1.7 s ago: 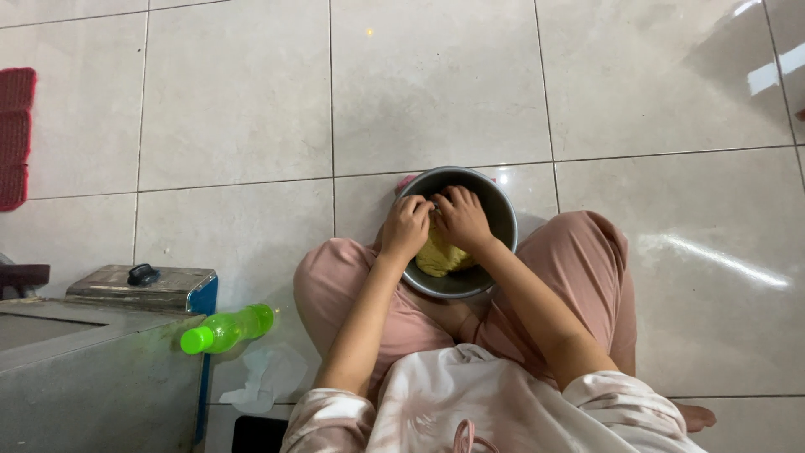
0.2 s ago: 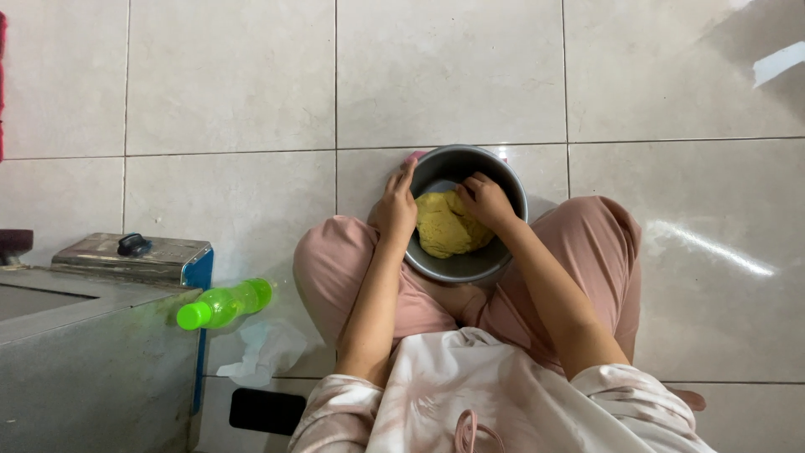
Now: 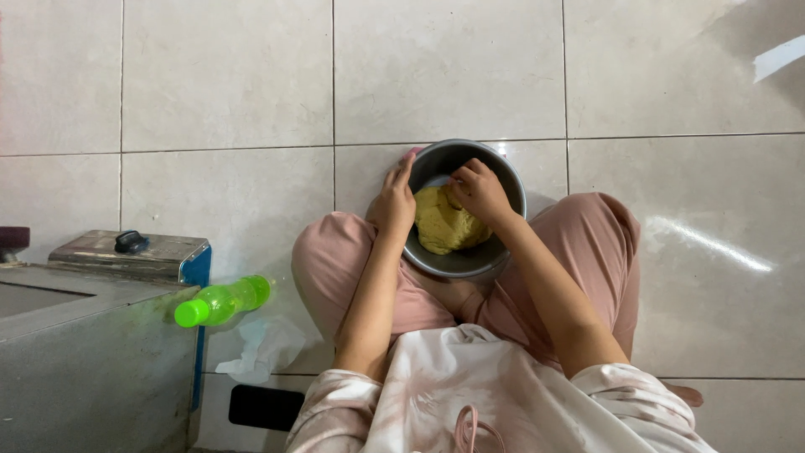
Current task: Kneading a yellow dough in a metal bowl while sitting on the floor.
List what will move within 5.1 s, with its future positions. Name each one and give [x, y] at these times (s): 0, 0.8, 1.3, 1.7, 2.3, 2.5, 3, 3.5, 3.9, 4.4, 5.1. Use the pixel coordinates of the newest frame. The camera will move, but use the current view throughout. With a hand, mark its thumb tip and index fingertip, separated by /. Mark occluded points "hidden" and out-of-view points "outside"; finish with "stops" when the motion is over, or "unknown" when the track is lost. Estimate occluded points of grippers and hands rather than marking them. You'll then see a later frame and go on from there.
left hand: [402, 182]/[410, 154] [420, 177]/[437, 162] [472, 193]/[448, 187] [451, 183]/[455, 174] [486, 189]/[477, 191] [483, 187]/[469, 184] [443, 177]/[446, 176] [406, 184]/[410, 158] [404, 182]/[400, 156] stops
right hand: [450, 181]/[455, 180] [500, 172]/[498, 165] [495, 181]/[495, 167] [496, 184]/[492, 171] [499, 184]/[492, 169] [500, 185]/[496, 169] [496, 183]/[489, 171] [434, 205]/[446, 190] [417, 213]/[424, 186] [420, 217]/[431, 199] [428, 206]/[448, 192]

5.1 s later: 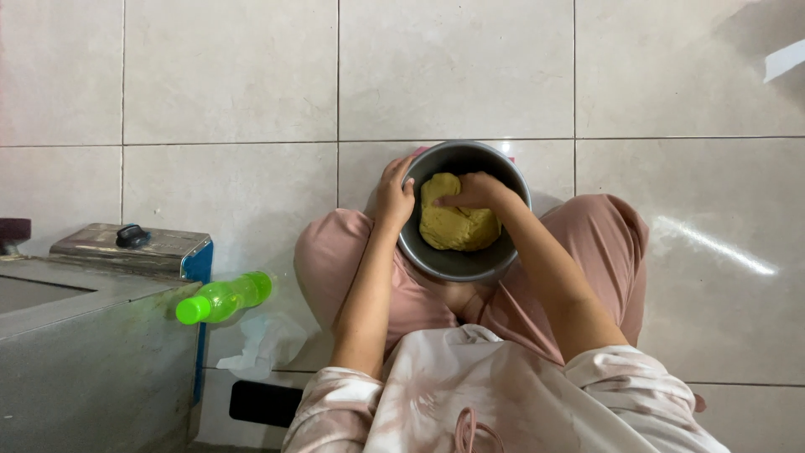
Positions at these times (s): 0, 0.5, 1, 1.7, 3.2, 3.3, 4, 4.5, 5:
left hand: [409, 177]/[413, 154] [410, 179]/[412, 154] [413, 180]/[415, 156] [414, 178]/[413, 156] [463, 180]/[449, 175] [457, 177]/[449, 177] [452, 178]/[447, 179] [409, 180]/[411, 159] [410, 176]/[412, 155]
right hand: [435, 206]/[454, 191] [478, 179]/[475, 196] [478, 215]/[485, 191] [433, 190]/[443, 179] [475, 186]/[472, 173] [475, 187]/[472, 175] [474, 189]/[469, 178] [421, 199]/[427, 186] [435, 180]/[444, 182]

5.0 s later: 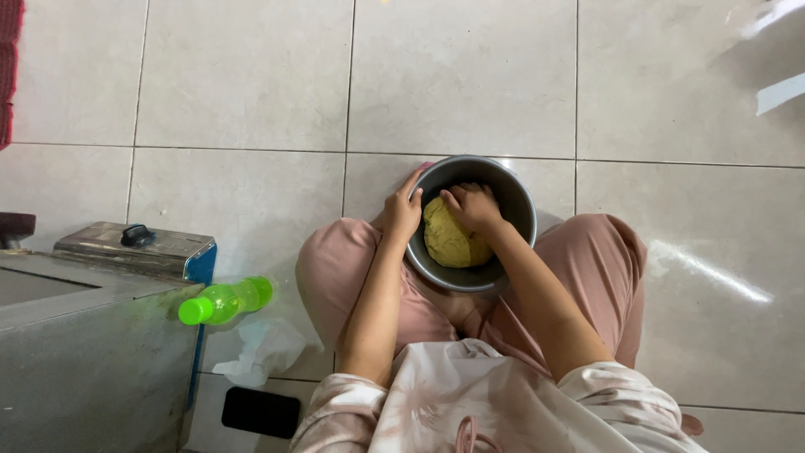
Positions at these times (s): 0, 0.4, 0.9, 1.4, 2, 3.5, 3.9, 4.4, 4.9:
left hand: [417, 188]/[420, 168] [419, 187]/[422, 166] [420, 187]/[424, 165] [419, 189]/[423, 167] [431, 186]/[450, 180] [451, 195]/[460, 188] [417, 191]/[419, 176] stops
right hand: [441, 193]/[449, 196] [442, 197]/[453, 201] [424, 222]/[434, 218] [450, 192]/[459, 191] [494, 186]/[490, 184] [482, 197]/[483, 195] [435, 202]/[441, 196] [421, 218]/[427, 204] [448, 186]/[454, 186]

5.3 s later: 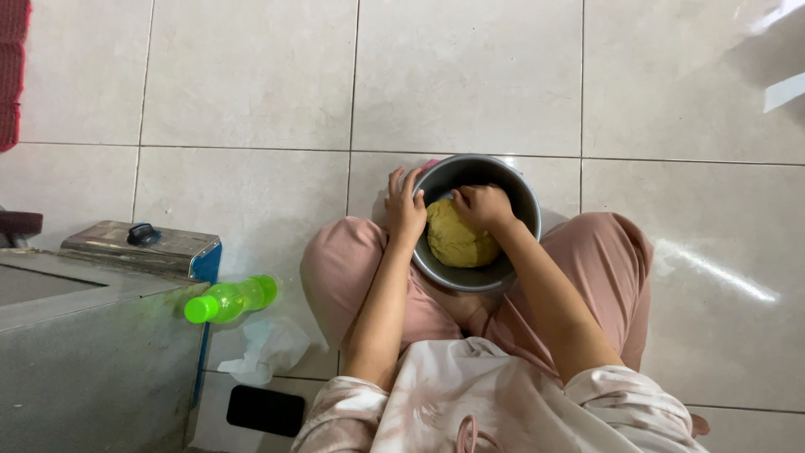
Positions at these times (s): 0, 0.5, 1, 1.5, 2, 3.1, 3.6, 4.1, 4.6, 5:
left hand: [420, 191]/[420, 172] [477, 203]/[476, 189] [471, 189]/[462, 200] [473, 190]/[461, 193] [434, 177]/[438, 166] [424, 185]/[414, 166] [424, 184]/[414, 164] [427, 183]/[427, 169] stops
right hand: [454, 195]/[466, 203] [491, 200]/[490, 192] [484, 202]/[479, 190] [485, 199]/[483, 190] [480, 194]/[478, 186] [448, 197]/[468, 198] [451, 192]/[468, 196] [464, 190]/[473, 186] [435, 212]/[462, 218] [453, 194]/[464, 216]

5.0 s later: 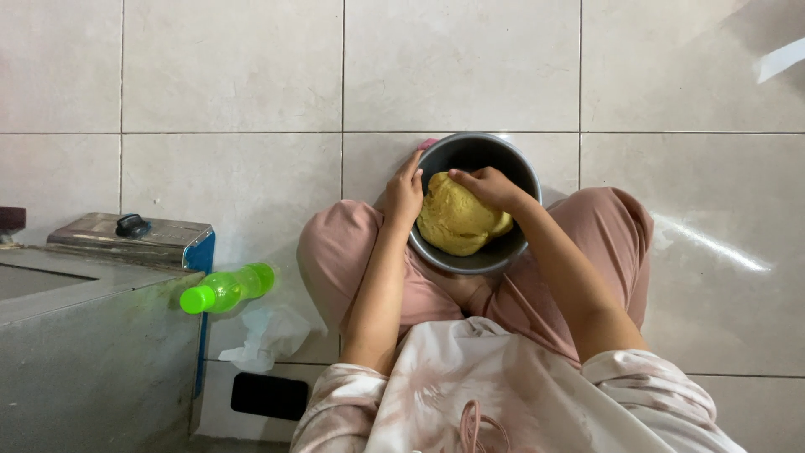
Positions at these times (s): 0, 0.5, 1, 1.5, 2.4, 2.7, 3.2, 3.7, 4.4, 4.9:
left hand: [418, 168]/[420, 147] [422, 170]/[422, 149] [422, 170]/[425, 145] [478, 175]/[458, 175] [469, 166]/[463, 173] [460, 165]/[465, 157] [429, 159]/[425, 157] [429, 166]/[428, 159] stops
right hand: [449, 175]/[460, 198] [433, 184]/[442, 172] [459, 182]/[467, 176] [492, 183]/[488, 170] [491, 175]/[489, 168] [464, 183]/[461, 172] [442, 174]/[449, 171] [432, 187]/[441, 191] [453, 196]/[463, 192] [460, 176]/[469, 168]

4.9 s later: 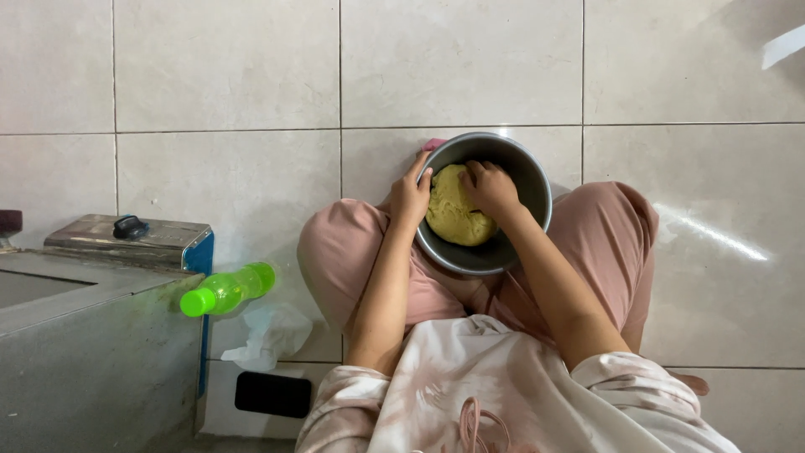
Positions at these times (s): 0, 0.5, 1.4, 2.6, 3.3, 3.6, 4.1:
round metal bowl: [481, 204] [480, 202] [480, 203] [477, 205] [477, 207] [473, 200] [470, 187]
left hand: [429, 170]/[429, 151] [427, 169]/[428, 152] [427, 171]/[428, 152] [440, 173]/[451, 156] [487, 178]/[468, 179] [469, 160]/[456, 169] [484, 166]/[488, 161]
right hand: [460, 173]/[469, 164] [459, 173]/[465, 167] [439, 185]/[456, 178] [489, 174]/[484, 165] [521, 170]/[518, 142] [521, 173]/[528, 148] [525, 167]/[526, 147]

